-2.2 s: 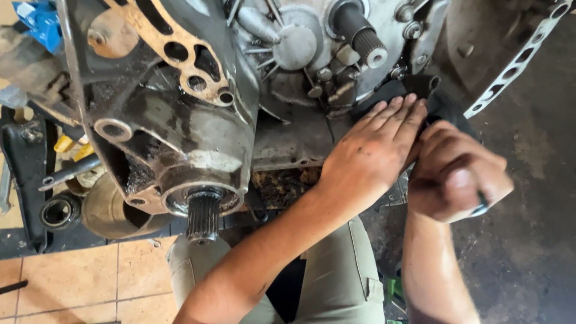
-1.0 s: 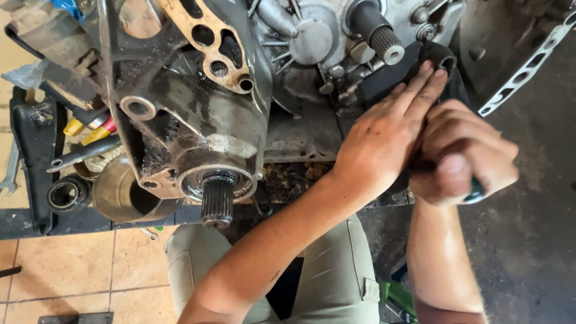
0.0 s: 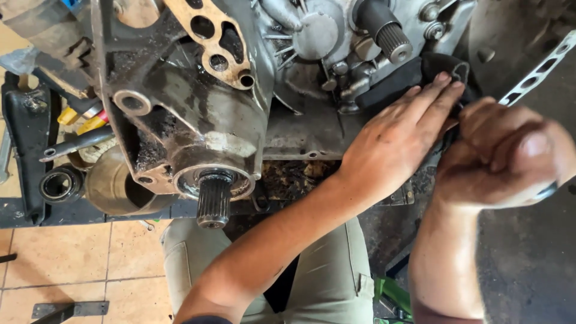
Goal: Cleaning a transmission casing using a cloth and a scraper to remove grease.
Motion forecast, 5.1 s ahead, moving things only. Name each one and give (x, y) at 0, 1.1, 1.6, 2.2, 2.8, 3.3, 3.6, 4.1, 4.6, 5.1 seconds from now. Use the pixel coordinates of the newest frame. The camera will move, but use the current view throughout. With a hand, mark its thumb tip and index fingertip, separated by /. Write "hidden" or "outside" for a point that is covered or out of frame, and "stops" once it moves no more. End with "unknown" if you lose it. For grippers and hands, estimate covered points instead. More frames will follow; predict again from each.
dark grey cloth: (423, 76) (435, 99) (436, 85) (428, 79) (439, 112) (424, 84) (427, 88) (420, 84) (416, 92) (413, 102)
green-handled screwdriver: (508, 155) (503, 156) (484, 139) (488, 110) (504, 171) (480, 138) (476, 136) (474, 133) (463, 160) (462, 176)
left hand: (431, 129)/(456, 89) (420, 128)/(463, 103) (431, 125)/(460, 88) (427, 117)/(456, 81) (431, 155)/(471, 136) (431, 123)/(454, 84) (430, 129)/(452, 98) (436, 124)/(456, 97) (438, 134)/(451, 116) (435, 150)/(460, 133)
right hand: (529, 145)/(494, 167) outside/(533, 224) (547, 201)/(509, 205) outside/(532, 166) (573, 257)/(542, 243) (527, 163)/(493, 177) (534, 174)/(498, 190) (529, 171)/(495, 184) (498, 193)/(471, 202) (510, 229)/(481, 217)

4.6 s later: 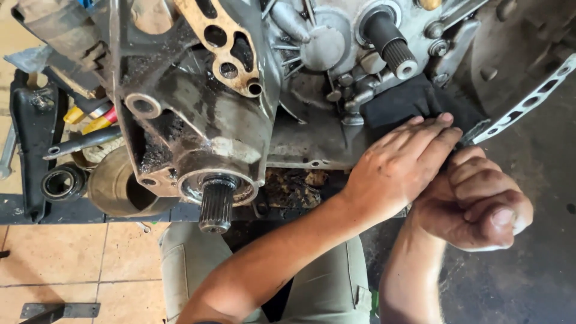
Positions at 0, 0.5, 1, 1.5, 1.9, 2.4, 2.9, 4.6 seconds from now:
green-handled screwdriver: (468, 176) (467, 192) (466, 208) (465, 225) (471, 243) (468, 230) (475, 226) (493, 230)
left hand: (443, 148)/(457, 131) (439, 164)/(465, 148) (439, 160)/(453, 141) (440, 161)/(459, 138) (444, 167)/(464, 146) (442, 163)/(463, 145) (445, 155)/(465, 137) (454, 155)/(471, 140)
right hand: (504, 210)/(476, 218) (515, 247)/(485, 233) (468, 220)/(450, 224) (459, 219)/(442, 218) (463, 226)/(448, 228) (458, 219)/(442, 221) (460, 197)/(448, 162) (481, 212)/(465, 217)

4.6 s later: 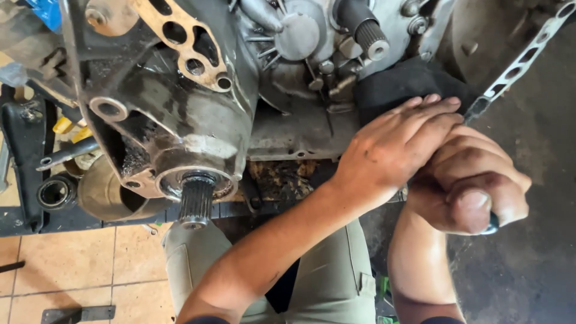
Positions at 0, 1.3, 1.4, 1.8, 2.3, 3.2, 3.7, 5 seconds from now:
dark grey cloth: (414, 88) (437, 89) (435, 89) (418, 100) (410, 112) (411, 109) (403, 100) (407, 102)
green-handled screwdriver: (481, 212) (443, 203) (437, 188) (473, 196) (474, 201) (461, 147) (441, 164) (435, 175)
left hand: (445, 138)/(459, 122) (428, 129)/(434, 109) (424, 134)/(428, 108) (418, 145)/(431, 120) (401, 155)/(416, 141) (408, 146)/(424, 130) (402, 142)/(418, 124) (410, 145)/(423, 127)
right hand: (467, 194)/(456, 200) (420, 194)/(416, 190) (420, 170)/(418, 179) (465, 179)/(447, 194) (486, 192)/(461, 211) (556, 189)/(507, 196) (484, 191)/(458, 202) (448, 202)/(432, 209)

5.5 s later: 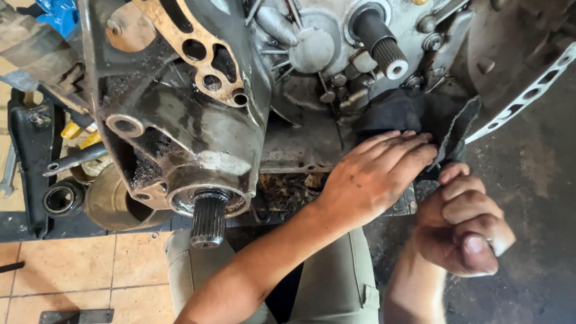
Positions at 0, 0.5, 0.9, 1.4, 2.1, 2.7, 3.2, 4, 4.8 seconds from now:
dark grey cloth: (419, 121) (421, 123) (413, 118) (412, 121) (422, 165) (392, 190) (375, 206) (275, 300) (270, 304)
green-handled screwdriver: (452, 193) (462, 229) (451, 197) (441, 228) (488, 259) (450, 258) (415, 229) (375, 192) (381, 163)
left hand: (413, 165)/(435, 149) (413, 168)/(435, 149) (411, 164)/(432, 145) (407, 163)/(427, 148) (392, 181)/(405, 163) (384, 213)/(385, 211) (368, 239)/(381, 215) outside/(257, 309) (268, 321)/(250, 313)
right hand: (473, 242)/(457, 240) (444, 232)/(431, 232) (464, 222)/(449, 225) (427, 234)/(415, 229) outside (429, 243)/(454, 219) (390, 215)/(397, 197) (370, 204)/(362, 197) (389, 178)/(390, 159)

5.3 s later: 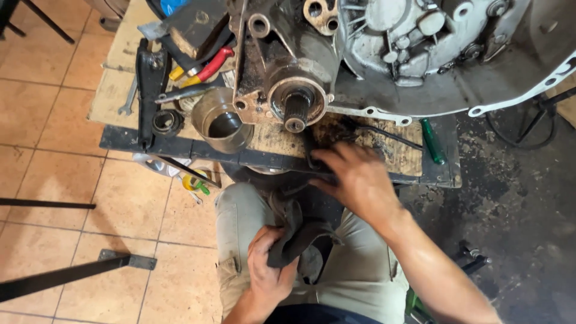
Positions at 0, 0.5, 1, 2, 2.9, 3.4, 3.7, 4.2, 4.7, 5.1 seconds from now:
dark grey cloth: (299, 236) (288, 235) (284, 234) (300, 229) (300, 225) (300, 229) (299, 229) (294, 233) (302, 237) (304, 238)
black-handled metal scraper: (311, 146) (326, 145) (349, 184) (503, 70) (483, 85) (480, 107) (445, 150) (417, 195) (410, 209) (422, 191)
left hand: (293, 246)/(279, 232) (282, 246)/(269, 234) (280, 246)/(265, 233) (294, 235)/(278, 227) (292, 236)/(279, 225) (292, 240)/(278, 227) (291, 243)/(278, 226) (290, 246)/(276, 229) (296, 247)/(283, 232) (297, 249)/(283, 234)
right hand: (314, 181)/(318, 153) (330, 164)/(345, 162) (365, 207)/(384, 211) (532, 75)/(548, 72) (506, 92)/(517, 89) (509, 111)/(529, 103) (472, 161)/(498, 147) (427, 211)/(434, 217) (426, 229)/(428, 237) (438, 214)/(443, 198)

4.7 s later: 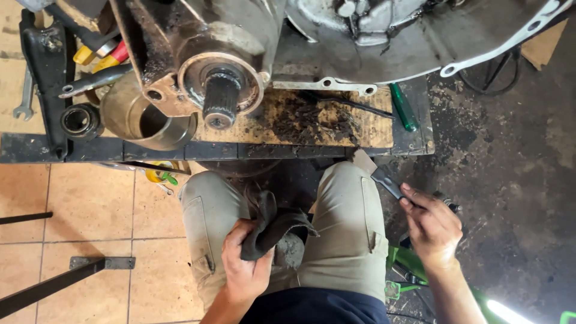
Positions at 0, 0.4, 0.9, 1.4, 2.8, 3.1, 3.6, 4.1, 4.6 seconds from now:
dark grey cloth: (275, 229) (276, 231) (278, 230) (277, 229) (301, 214) (306, 236) (303, 202) (452, 28) (425, 30)
black-handled metal scraper: (385, 182) (397, 162) (400, 167) (425, 174) (328, 243) (341, 249) (426, 217) (479, 162) (563, 24)
left hand: (269, 241)/(252, 228) (270, 244)/(252, 230) (272, 243)/(254, 229) (268, 244)/(252, 230) (290, 219)/(286, 195) (306, 232)/(299, 217) (288, 216)/(269, 179) (443, 29)/(467, 11) (405, 35)/(411, 38)
right hand: (403, 201)/(406, 209) (415, 185)/(419, 167) (404, 181)/(404, 170) (428, 207)/(441, 173) (345, 256)/(327, 236) (365, 261)/(342, 242) (451, 243)/(436, 216) (487, 196)/(483, 167) (516, 70)/(528, 40)

